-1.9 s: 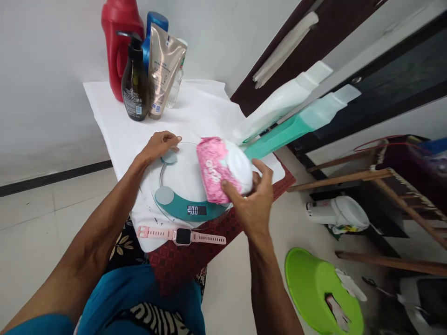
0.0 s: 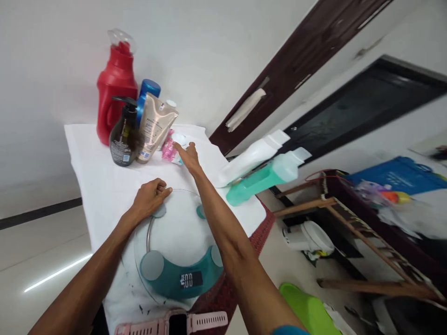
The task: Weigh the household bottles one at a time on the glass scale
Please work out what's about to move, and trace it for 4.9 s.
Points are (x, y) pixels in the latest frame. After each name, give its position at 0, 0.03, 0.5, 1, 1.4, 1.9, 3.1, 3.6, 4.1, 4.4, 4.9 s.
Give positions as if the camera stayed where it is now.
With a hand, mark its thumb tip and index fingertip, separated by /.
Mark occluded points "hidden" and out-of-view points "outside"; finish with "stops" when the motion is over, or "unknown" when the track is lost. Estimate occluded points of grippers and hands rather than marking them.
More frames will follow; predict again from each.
translucent green detergent bottle: (265, 178) (265, 178) (265, 178) (272, 182) (293, 214) (311, 240) (249, 231) (216, 151) (193, 142) stops
left hand: (172, 189)/(167, 190) (172, 189)/(167, 190) (173, 191)/(167, 190) (173, 190)/(167, 189) (172, 190)/(167, 190) (168, 190)/(166, 191) (163, 186)/(162, 189) (150, 172)/(150, 183) (154, 173)/(152, 184) (156, 175)/(153, 184) (159, 177)/(155, 185)
right hand: (177, 143)/(188, 142) (177, 143)/(188, 142) (263, 177)/(291, 178) (270, 180)/(271, 186) (299, 211)/(299, 235) (341, 262)/(323, 290) (263, 256)/(259, 278) (283, 152)/(243, 171) (245, 137)/(217, 154) (234, 138)/(211, 149) (249, 160)/(258, 168)

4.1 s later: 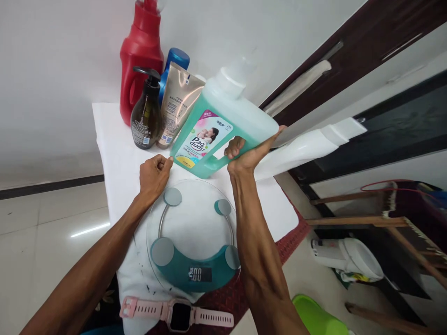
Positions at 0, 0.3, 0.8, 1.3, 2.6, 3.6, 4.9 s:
white detergent bottle: (307, 149) (307, 149) (307, 149) (307, 158) (290, 251) (294, 234) (354, 210)
right hand: (295, 122)/(249, 143) (277, 123)/(240, 137) (290, 154)/(302, 165) (293, 149)/(283, 162) (360, 297)/(294, 301) (367, 326)/(300, 280) (398, 216)/(355, 221)

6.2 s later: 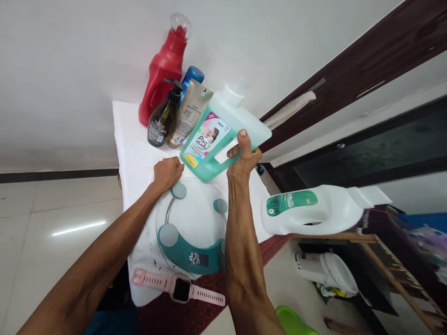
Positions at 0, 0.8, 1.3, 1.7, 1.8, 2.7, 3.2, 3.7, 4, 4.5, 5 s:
pink and teal wet wipes pack: hidden (205, 134) (205, 134) (205, 134) (205, 134) (205, 134) (205, 134) (205, 134) (205, 134) (211, 127) (230, 165)
translucent green detergent bottle: (222, 135) (271, 208) (270, 210) (270, 210) (270, 210) (345, 195) (331, 178) (319, 186) stops
left hand: (180, 166)/(179, 170) (180, 166)/(178, 168) (180, 166)/(178, 168) (209, 174)/(205, 188) (296, 284)/(295, 270) outside/(356, 221) (369, 178)/(336, 189) (330, 204)/(305, 199) (260, 165)/(257, 155) (217, 142)/(210, 121) (231, 170)/(228, 147)
right hand: (243, 129)/(240, 146) (305, 233)/(293, 254) (301, 275)/(271, 261) (263, 246)/(244, 251) (262, 245)/(244, 250) (278, 255)/(261, 264) (274, 251)/(263, 264) (272, 251)/(255, 261) (272, 251)/(251, 256) (267, 245)/(249, 254) (266, 246)/(251, 253)

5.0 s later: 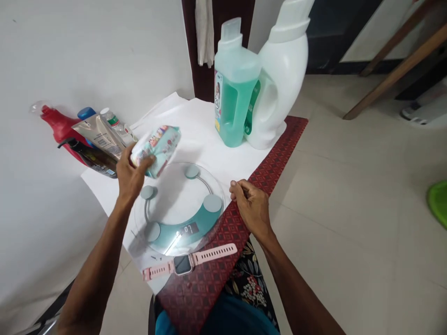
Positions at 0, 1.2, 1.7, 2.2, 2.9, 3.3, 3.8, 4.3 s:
pink and teal wet wipes pack: (157, 151) (168, 188) (218, 158) (239, 150) (234, 153) stops
gold squeeze tube: (101, 137) (101, 137) (101, 137) (101, 137) (101, 137) (109, 137) (108, 133) (111, 135)
left hand: (151, 157)/(140, 144) (169, 193)/(150, 181) (218, 161)/(206, 141) (232, 155)/(231, 133) (134, 142)/(100, 140) (132, 143)/(101, 141) (130, 137)/(100, 131) (111, 130)/(110, 135)

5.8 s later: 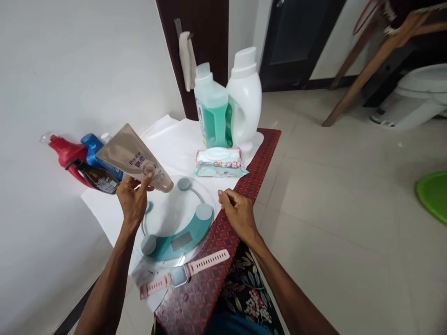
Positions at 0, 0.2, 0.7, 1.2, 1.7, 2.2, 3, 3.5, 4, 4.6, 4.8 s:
gold squeeze tube: (136, 158) (158, 121) (187, 118) stops
dark olive pump bottle: (96, 177) (96, 177) (96, 177) (96, 177) (96, 178) (121, 185) (154, 194) (145, 169) (165, 142) (179, 124) (179, 124)
left hand: (154, 171)/(149, 171) (171, 134)/(165, 136) (195, 126)/(191, 128) (114, 159)/(91, 161) (107, 173)/(93, 187) (137, 191)/(125, 185) (143, 203)/(127, 187) (166, 181)/(154, 174) unknown
right hand: (219, 191)/(222, 207) (220, 190)/(225, 207) (223, 189)/(228, 207) (218, 192)/(223, 207) (214, 192)/(220, 205) (215, 195)/(219, 207) (216, 196)/(219, 208) (218, 193)/(221, 207) (223, 188)/(231, 205) (221, 190)/(224, 207) (218, 192)/(222, 207)

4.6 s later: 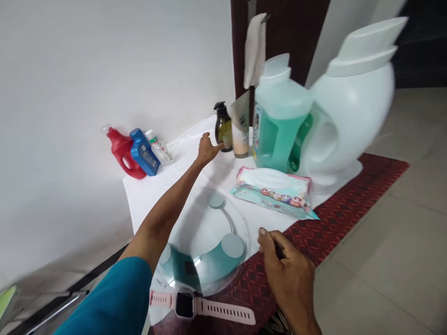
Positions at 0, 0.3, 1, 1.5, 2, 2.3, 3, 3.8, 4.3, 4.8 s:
red detergent bottle: (124, 153) (124, 153) (121, 158) (93, 201) (152, 210) (158, 208) (158, 208) (201, 132) (213, 136) (209, 135)
left hand: (222, 144)/(210, 135) (155, 159)/(137, 151) (125, 159)/(123, 167) (93, 209)/(87, 223) (147, 223)/(135, 235) (155, 225)/(144, 238) (131, 228)/(139, 227) (196, 126)/(189, 149) (203, 141)/(199, 151) (146, 154)/(137, 156)
right hand: (260, 229)/(259, 250) (255, 230)/(257, 248) (248, 224)/(252, 243) (247, 227)/(251, 244) (252, 230)/(252, 246) (253, 230)/(253, 246) (256, 229)/(254, 247) (262, 226)/(270, 253) (258, 227)/(259, 249) (253, 225)/(255, 245)

